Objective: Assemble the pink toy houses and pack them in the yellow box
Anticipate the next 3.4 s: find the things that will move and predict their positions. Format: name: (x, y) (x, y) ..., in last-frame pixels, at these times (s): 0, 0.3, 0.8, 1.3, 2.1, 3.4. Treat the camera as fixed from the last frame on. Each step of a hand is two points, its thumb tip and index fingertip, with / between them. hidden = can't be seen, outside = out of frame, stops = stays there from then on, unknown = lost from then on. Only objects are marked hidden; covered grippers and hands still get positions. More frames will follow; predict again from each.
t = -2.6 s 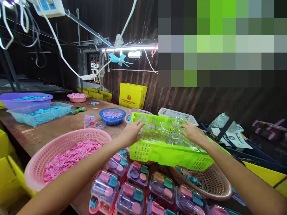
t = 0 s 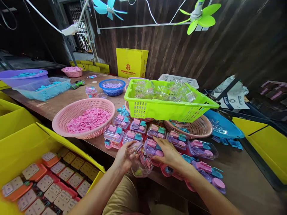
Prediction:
clear plastic lid: (141, 162) (150, 155) (173, 173) hidden hidden hidden
left hand: (132, 143)/(135, 142) (139, 140)/(140, 142) (179, 149)/(177, 148) (194, 143)/(196, 141) (177, 149)/(183, 129) (134, 107)/(135, 97)
right hand: (154, 155)/(152, 137) (162, 163)/(163, 148) (200, 178)/(181, 165) (197, 169)/(192, 147) (197, 141)/(195, 130) (176, 107)/(171, 110)

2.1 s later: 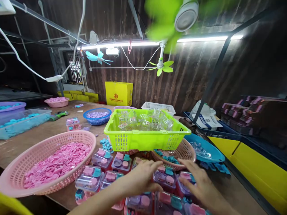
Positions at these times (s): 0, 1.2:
left hand: (160, 190)/(163, 162) (113, 141)/(115, 130)
right hand: (180, 175)/(176, 160) (149, 141)/(148, 142)

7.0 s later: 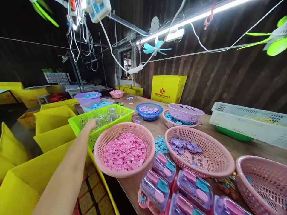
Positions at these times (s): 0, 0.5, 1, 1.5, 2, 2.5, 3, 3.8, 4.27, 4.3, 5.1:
green plastic basket: (102, 121) (113, 119) (130, 115) (130, 115) (130, 115) hidden hidden hidden hidden hidden hidden

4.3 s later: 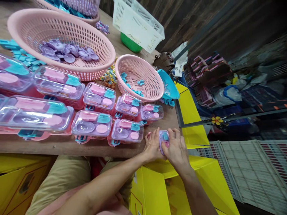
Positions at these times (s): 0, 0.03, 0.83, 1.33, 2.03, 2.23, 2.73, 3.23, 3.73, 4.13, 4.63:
pink toy house: (165, 142) (164, 141) (165, 139) (165, 143) (178, 117) stops
pink toy house: (127, 133) (127, 133) (127, 133) (127, 133) (130, 134) (148, 144) (157, 143) (158, 142) (156, 142) (157, 142) (158, 137)
left hand: (167, 156)/(158, 128) (166, 155)/(158, 128) (163, 146)/(160, 129) (167, 156)/(159, 128) (139, 138)/(142, 120) (154, 163)/(156, 128) (158, 158)/(148, 130) (159, 158)/(152, 127) (159, 157)/(151, 128) (158, 154)/(152, 128) (156, 149)/(153, 129)
right hand: (165, 141)/(167, 130) (165, 141)/(167, 130) (162, 138)/(162, 132) (163, 138)/(164, 129) (162, 129)/(164, 120) (160, 139)/(157, 133) (159, 137)/(159, 128) (156, 134)/(162, 128) (154, 138)/(156, 128) (154, 138)/(156, 128) (152, 137)/(152, 130)

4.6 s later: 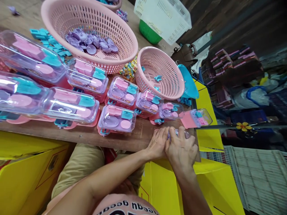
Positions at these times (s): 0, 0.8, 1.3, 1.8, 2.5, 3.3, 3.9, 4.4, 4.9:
pink toy house: (175, 137) (191, 146) (205, 140) stops
pink toy house: (168, 112) (160, 112) (171, 130) (169, 137) (168, 137) (169, 138) (182, 119) (187, 115) (187, 115)
pink toy house: (148, 104) (148, 104) (148, 104) (148, 104) (148, 104) (148, 104) (148, 105) (165, 129) (164, 134)
left hand: (172, 149)/(170, 129) (174, 121)/(187, 108) (170, 151)/(174, 120) (171, 153)/(165, 123) (170, 148)/(166, 124) (171, 151)/(165, 124) (156, 105)/(156, 92) (162, 144)/(160, 112) (165, 149)/(156, 119)
right hand: (172, 137)/(171, 130) (199, 143)/(204, 135) (181, 133)/(182, 122) (172, 130)/(173, 123) (171, 133)/(172, 126) (169, 132)/(170, 125) (188, 113)/(194, 106) (169, 126)/(172, 114) (164, 130)/(168, 119)

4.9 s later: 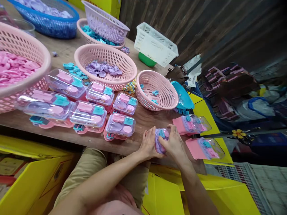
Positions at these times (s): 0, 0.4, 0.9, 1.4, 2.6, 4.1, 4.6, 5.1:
pink toy house: (162, 140) (162, 141) (163, 139) (162, 142) (187, 142) stops
pink toy house: (120, 127) (120, 127) (120, 127) (120, 127) (152, 139) (152, 135) (166, 127) (175, 120)
pink toy house: (125, 105) (125, 105) (125, 105) (125, 105) (125, 105) (125, 105) (124, 106) (142, 129)
clear plastic lid: (121, 124) (121, 124) (121, 124) (121, 124) (152, 138) (152, 132) (170, 125) (180, 118)
left hand: (165, 156)/(155, 126) (164, 156)/(157, 127) (161, 148)/(158, 128) (160, 158)/(157, 128) (157, 155)/(144, 125) (151, 146)/(147, 128) (129, 109)/(136, 95) (142, 145)/(136, 112)
right hand: (161, 136)/(165, 126) (162, 137)/(162, 128) (158, 135)/(158, 131) (161, 136)/(167, 127) (151, 134)/(154, 125) (148, 133)/(146, 129) (167, 120)/(174, 114) (155, 123)/(158, 111)

